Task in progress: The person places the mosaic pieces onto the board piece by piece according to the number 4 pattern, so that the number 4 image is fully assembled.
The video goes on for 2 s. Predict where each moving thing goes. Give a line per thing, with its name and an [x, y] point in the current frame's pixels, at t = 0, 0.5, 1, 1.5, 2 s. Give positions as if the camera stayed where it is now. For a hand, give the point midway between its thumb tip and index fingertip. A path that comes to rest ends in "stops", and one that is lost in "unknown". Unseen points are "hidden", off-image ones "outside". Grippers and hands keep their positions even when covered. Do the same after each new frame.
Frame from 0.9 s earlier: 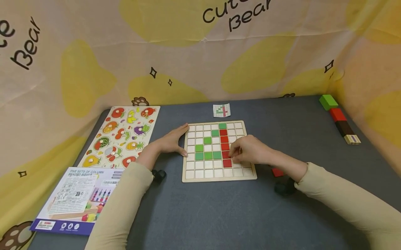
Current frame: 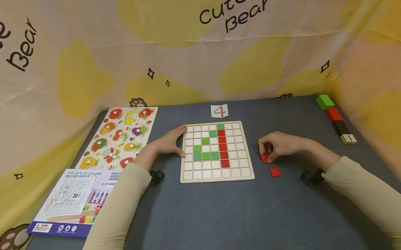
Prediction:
red square mosaic tile: [264, 158] [240, 156] [226, 172] stops
right hand: [263, 160] [238, 156] [224, 171] [239, 166] [267, 172]

